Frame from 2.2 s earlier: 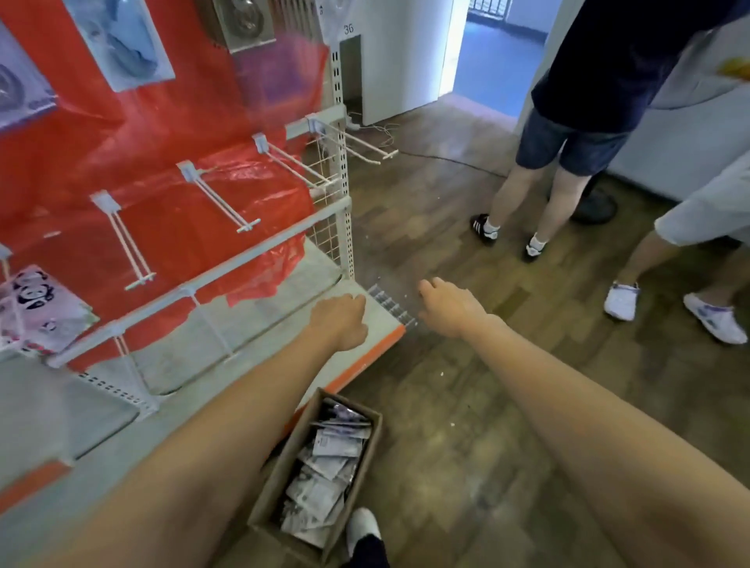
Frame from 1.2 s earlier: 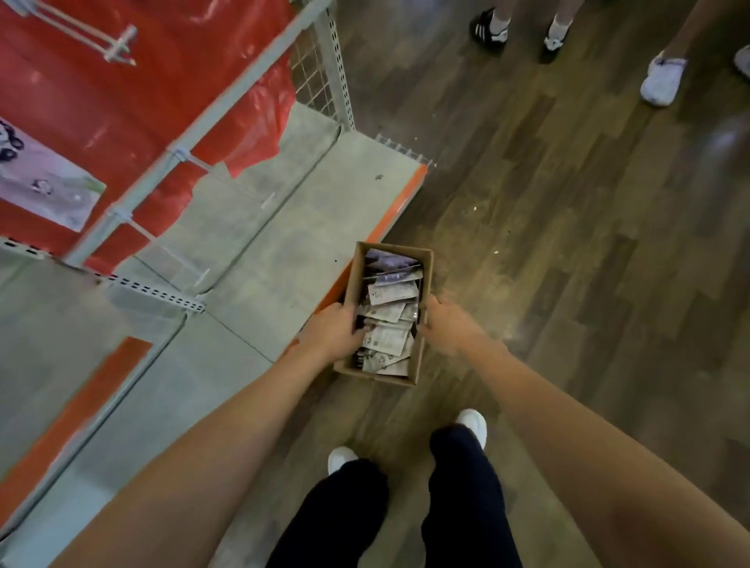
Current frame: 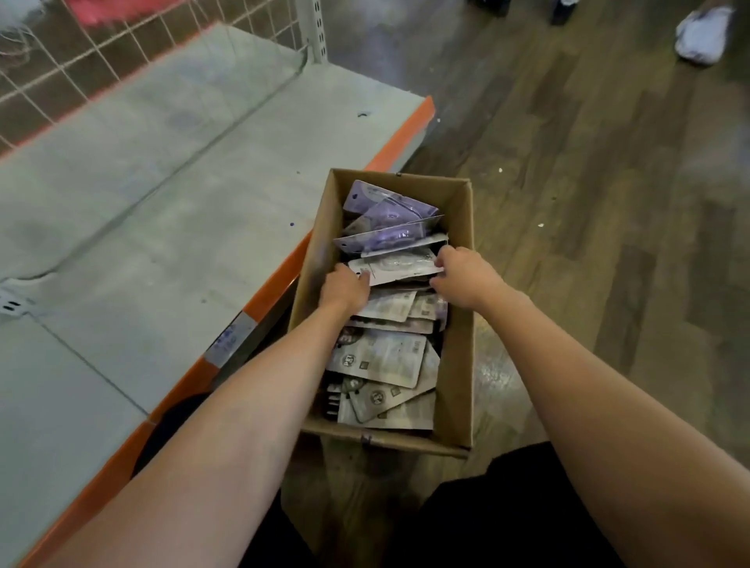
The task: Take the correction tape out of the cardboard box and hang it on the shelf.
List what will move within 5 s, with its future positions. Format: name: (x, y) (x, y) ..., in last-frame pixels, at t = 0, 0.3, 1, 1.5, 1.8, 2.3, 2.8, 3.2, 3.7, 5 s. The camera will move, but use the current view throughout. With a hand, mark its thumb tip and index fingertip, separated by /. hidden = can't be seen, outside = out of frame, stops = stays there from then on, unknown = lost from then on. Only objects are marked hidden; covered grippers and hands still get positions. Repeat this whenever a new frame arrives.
white correction tape pack: (395, 267) (396, 264) (373, 252) (450, 244) (456, 247) (439, 224) (407, 224) (399, 216) (363, 222) hidden
blue and yellow correction tape pack: (386, 306) (386, 306) (389, 305) (391, 305) (393, 306) (364, 243) (347, 244) (328, 204) (302, 282) hidden
left hand: (364, 269)/(341, 274) (366, 277)/(358, 277) (338, 211)/(336, 212) (380, 312)/(376, 292) (384, 318)/(392, 303) (324, 219)/(338, 218) (319, 205)/(331, 215) (323, 233)/(324, 223) (318, 260)/(314, 241) unknown
right hand: (435, 275)/(438, 260) (443, 271)/(445, 260) (372, 240)/(369, 233) (455, 239)/(462, 223) (463, 243)/(471, 226) (440, 214)/(447, 207) (408, 210)/(411, 208) (410, 208)/(399, 205) (364, 204)/(363, 198) unknown

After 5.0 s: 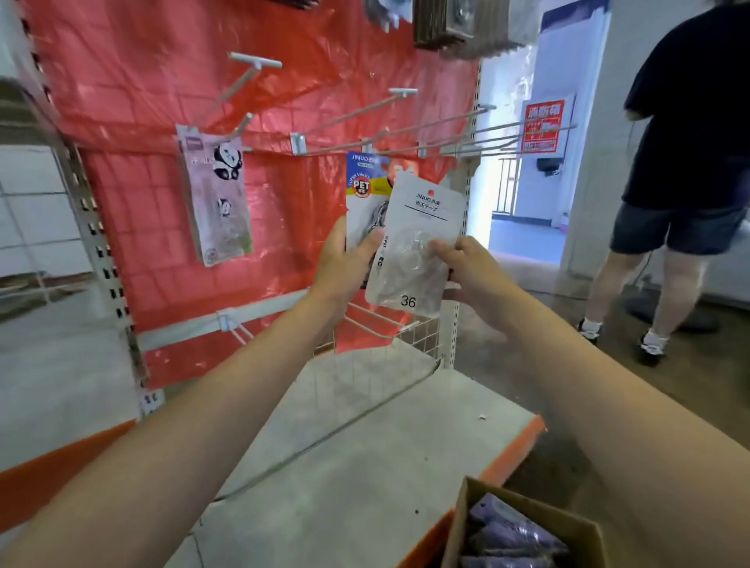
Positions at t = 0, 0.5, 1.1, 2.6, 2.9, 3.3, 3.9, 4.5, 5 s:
white correction tape pack: (414, 245) (425, 199) (425, 197) (396, 191) (442, 171) outside outside outside outside
blue and yellow correction tape pack: (368, 205) (370, 163) (375, 157) (318, 194) (317, 188) stops
left hand: (380, 228)/(376, 213) (382, 179)/(382, 169) (388, 172)/(392, 167) (326, 220)/(320, 235) (368, 265)/(372, 269) (593, 76)/(575, 102) outside outside outside
right hand: (424, 243)/(425, 248) (433, 198)/(434, 205) (435, 189)/(442, 205) (395, 215)/(404, 220) (437, 217)/(444, 224) (599, 72)/(587, 56) outside outside outside

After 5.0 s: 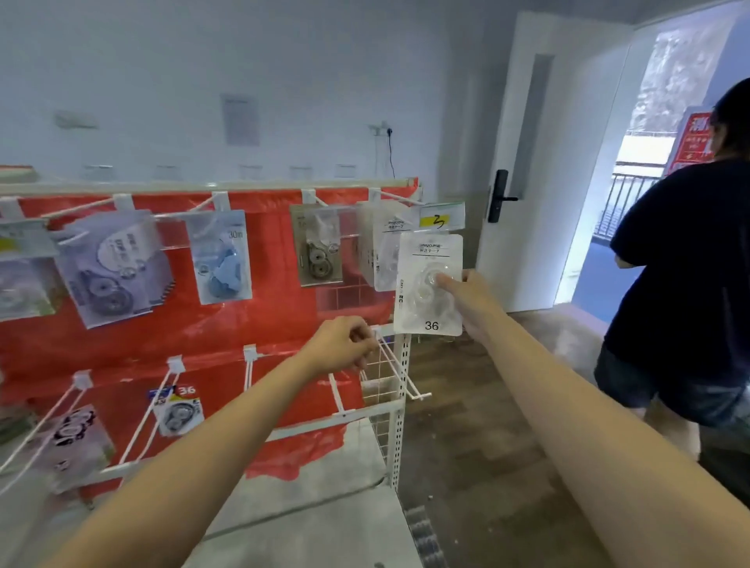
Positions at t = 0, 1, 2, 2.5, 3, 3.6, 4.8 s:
white correction tape pack: (428, 283) (456, 260) (434, 285) (411, 266) (403, 252) (392, 259) hidden
left hand: (375, 341)/(371, 346) (391, 291)/(388, 288) (385, 290)/(385, 289) (408, 267)/(393, 267) (392, 261)/(377, 264) (339, 403)/(331, 387) outside
right hand: (431, 279)/(440, 279) (442, 247)/(451, 253) (428, 258)/(447, 267) (412, 250)/(427, 243) (418, 279)/(419, 269) (397, 400)/(413, 385) outside

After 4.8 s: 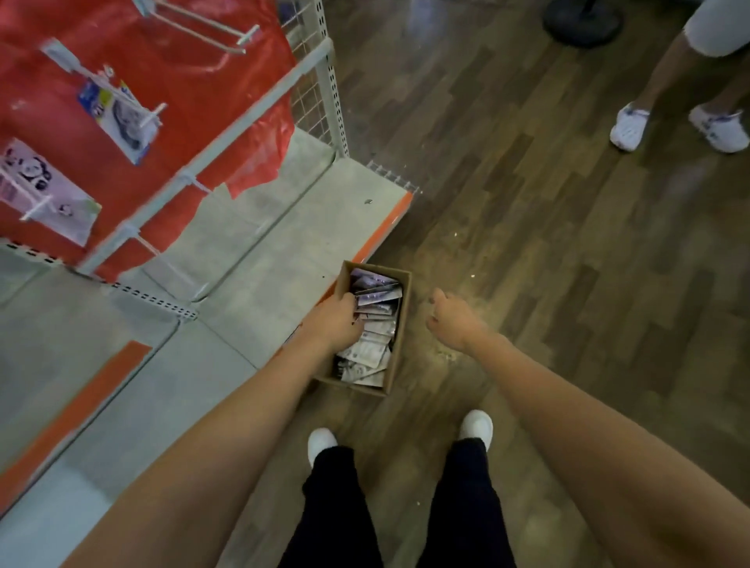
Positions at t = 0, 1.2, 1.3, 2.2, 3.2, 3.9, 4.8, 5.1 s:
blue and yellow correction tape pack: hidden (366, 331) (368, 332) (374, 307) (376, 307) (381, 303) (290, 238) (220, 231)
pink panda correction tape pack: hidden hidden hidden hidden (370, 321) (358, 292) (247, 241) (177, 239)
left hand: (363, 317)/(352, 308) (352, 339)/(355, 330) (356, 340)/(358, 322) (360, 316)/(356, 308) (361, 313)/(365, 306) (345, 293)/(335, 282) (260, 251)/(249, 239) (191, 247)/(173, 231)
right hand: (427, 313)/(432, 299) (370, 339)/(376, 326) (372, 329)/(378, 318) (379, 318)/(384, 312) (377, 316)/(384, 309) (378, 306)/(379, 299) (285, 252)/(286, 230) (220, 240)/(214, 234)

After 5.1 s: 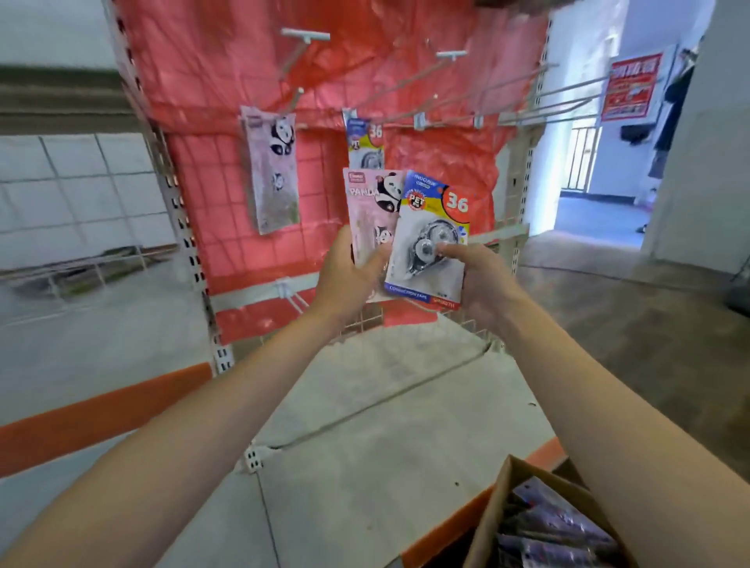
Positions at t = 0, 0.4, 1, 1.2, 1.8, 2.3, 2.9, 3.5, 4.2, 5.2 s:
blue and yellow correction tape pack: (428, 242) (377, 184) (359, 167) (364, 171) (418, 158) (415, 142) (374, 163) (358, 166) (356, 166) (373, 182)
pink panda correction tape pack: (373, 228) (320, 176) (309, 162) (312, 165) (321, 169) (318, 170) (293, 177) (279, 173) (282, 180) (282, 180)
left hand: (387, 239)/(371, 222) (328, 188)/(291, 152) (312, 173)/(291, 147) (320, 168)/(291, 141) (322, 171)/(302, 158) (318, 172)/(287, 141) (288, 181)/(263, 163) (277, 187)/(259, 181) (269, 234)/(266, 252) (488, 329)/(484, 301)
right hand: (426, 246)/(419, 241) (381, 198)/(383, 191) (370, 184)/(371, 179) (374, 184)/(375, 180) (415, 167)/(430, 165) (421, 158)/(416, 157) (382, 175)/(379, 178) (360, 175)/(372, 177) (375, 211)/(382, 208) (564, 357)/(568, 341)

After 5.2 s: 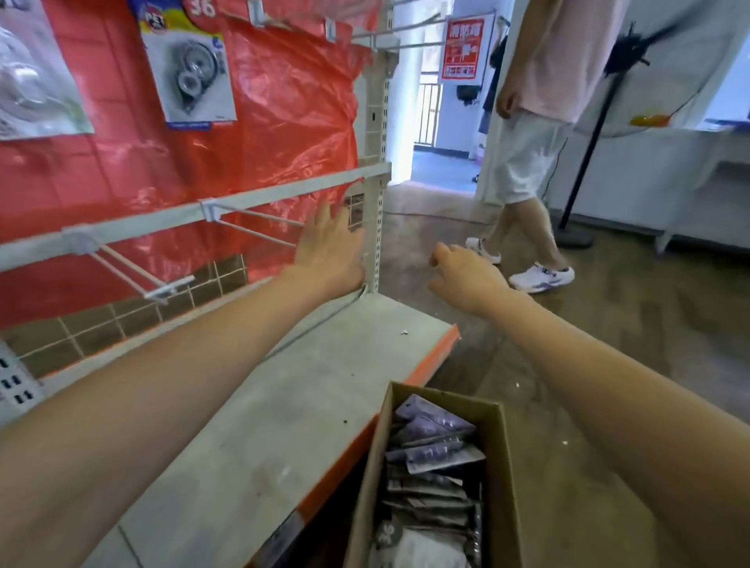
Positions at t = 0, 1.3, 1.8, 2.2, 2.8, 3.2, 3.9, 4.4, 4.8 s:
blue and yellow correction tape pack: (420, 549) (420, 549) outside (455, 498) (467, 476) (451, 473) (451, 433) (435, 415) (434, 425)
blue and yellow correction tape pack: hidden outside outside outside outside outside (422, 480) (423, 406) (384, 403)
left hand: (361, 258)/(354, 229) (430, 481)/(424, 461) outside/(426, 537) (448, 456)/(449, 455) outside outside/(415, 557) (417, 427)/(416, 428) (464, 429)/(448, 423) (409, 437)/(405, 413)
right hand: (433, 277)/(435, 261) (463, 498)/(463, 479) (471, 511)/(467, 497) (459, 494)/(466, 482) (487, 478)/(487, 476) (471, 473)/(472, 470) (456, 452)/(447, 438) (425, 444)/(428, 425) (436, 424)/(450, 416)

